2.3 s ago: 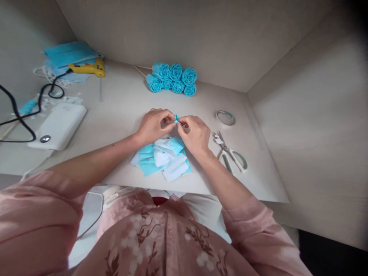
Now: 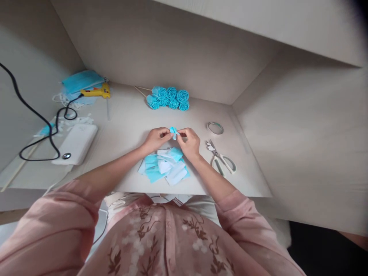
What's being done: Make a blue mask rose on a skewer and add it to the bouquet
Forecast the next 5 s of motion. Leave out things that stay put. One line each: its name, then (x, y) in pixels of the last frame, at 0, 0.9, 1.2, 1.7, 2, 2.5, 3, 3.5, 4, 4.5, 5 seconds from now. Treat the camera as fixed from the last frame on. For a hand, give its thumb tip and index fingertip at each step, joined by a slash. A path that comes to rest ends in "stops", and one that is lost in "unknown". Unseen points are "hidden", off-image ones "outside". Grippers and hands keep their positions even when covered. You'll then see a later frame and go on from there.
left hand: (174, 134)/(169, 139) (179, 133)/(173, 137) (179, 133)/(173, 137) (177, 134)/(171, 138) (176, 132)/(170, 136) (176, 132)/(171, 137) (180, 135)/(176, 127) (173, 124)/(169, 128) (179, 128)/(176, 131) (177, 130)/(172, 135) (180, 139)/(178, 141)
right hand: (178, 134)/(177, 135) (181, 133)/(178, 134) (183, 132)/(180, 133) (181, 131)/(180, 133) (189, 124)/(187, 130) (182, 130)/(183, 121) (182, 130)/(182, 122) (187, 127)/(183, 120) (182, 130)/(183, 121) (181, 131)/(181, 121) (183, 128)/(184, 120)

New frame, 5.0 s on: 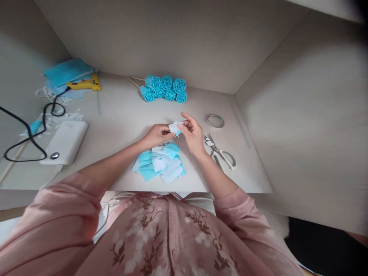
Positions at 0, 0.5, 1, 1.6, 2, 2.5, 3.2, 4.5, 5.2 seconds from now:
left hand: (176, 134)/(174, 136) (171, 127)/(168, 131) (172, 130)/(171, 133) (175, 130)/(171, 137) (168, 128)/(165, 133) (168, 125)/(166, 131) (168, 124)/(165, 132) (172, 129)/(168, 135) (171, 126)/(164, 133)
right hand: (179, 123)/(180, 113) (176, 126)/(175, 116) (177, 127)/(176, 119) (180, 122)/(181, 134) (182, 123)/(181, 126) (171, 131)/(173, 129) (178, 125)/(178, 127) (177, 129)/(173, 123) (175, 126)/(175, 121)

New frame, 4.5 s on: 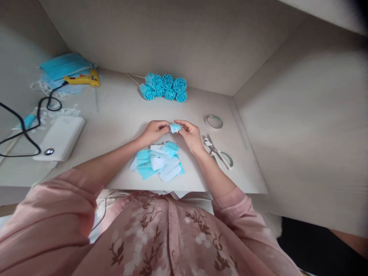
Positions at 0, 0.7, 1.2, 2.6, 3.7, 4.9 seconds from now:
left hand: (171, 128)/(167, 133) (170, 125)/(163, 131) (172, 127)/(165, 132) (172, 128)/(164, 133) (173, 124)/(166, 131) (168, 114)/(168, 110)
right hand: (176, 128)/(173, 122) (175, 124)/(174, 120) (172, 128)/(171, 128) (179, 134)/(171, 120) (179, 122)/(182, 112) (179, 128)/(173, 120)

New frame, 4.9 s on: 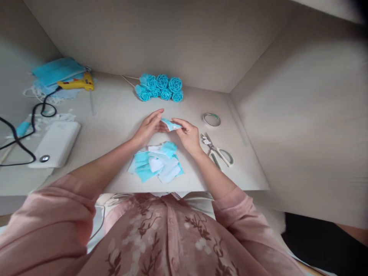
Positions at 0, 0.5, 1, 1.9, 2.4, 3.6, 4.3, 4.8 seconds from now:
left hand: (164, 114)/(164, 110) (166, 122)/(162, 108) (167, 124)/(164, 110) (168, 126)/(166, 111) (164, 116)/(168, 114) (168, 122)/(165, 126) (166, 118)/(163, 127) (167, 119)/(168, 128)
right hand: (177, 128)/(170, 120) (183, 119)/(177, 111) (177, 119)/(177, 112) (178, 121)/(175, 110) (176, 123)/(178, 110) (177, 122)/(179, 110) (180, 120)/(181, 109) (168, 134)/(165, 119)

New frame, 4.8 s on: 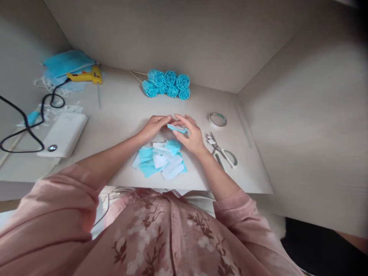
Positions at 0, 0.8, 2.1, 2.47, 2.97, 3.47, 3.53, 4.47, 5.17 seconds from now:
small blue and white mask piece: (177, 128) (173, 124) (179, 124) (180, 122) (182, 122) (175, 122) stops
left hand: (174, 116)/(174, 126) (174, 121)/(172, 121) (179, 124)/(173, 127) (179, 128)/(172, 128) (172, 119)/(175, 119) (177, 123)/(174, 122) stops
right hand: (174, 131)/(172, 116) (176, 129)/(175, 114) (181, 121)/(179, 113) (185, 119)/(184, 110) (184, 118)/(185, 110) (184, 119)/(183, 108) (185, 118)/(182, 108) (181, 120)/(177, 113) (181, 123)/(178, 117)

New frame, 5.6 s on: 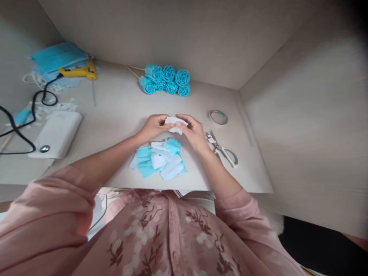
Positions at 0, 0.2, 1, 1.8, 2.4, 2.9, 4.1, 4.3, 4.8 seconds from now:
small blue and white mask piece: (175, 124) (175, 125) (176, 125) (167, 114) (169, 118) (169, 117) (173, 118) (176, 120) (178, 116)
left hand: (177, 125)/(172, 125) (178, 125)/(172, 126) (178, 124)/(174, 123) (172, 113)/(168, 115) (174, 117)/(170, 119) (173, 116)/(169, 119) (174, 121)/(168, 124) (176, 123)/(168, 125) (177, 121)/(172, 123)
right hand: (176, 121)/(175, 117) (178, 120)/(177, 124) (179, 119)/(178, 122) (183, 118)/(183, 109) (176, 126)/(172, 122) (175, 126)/(175, 116) (175, 124)/(178, 108) (174, 124)/(175, 112) (176, 122)/(177, 110)

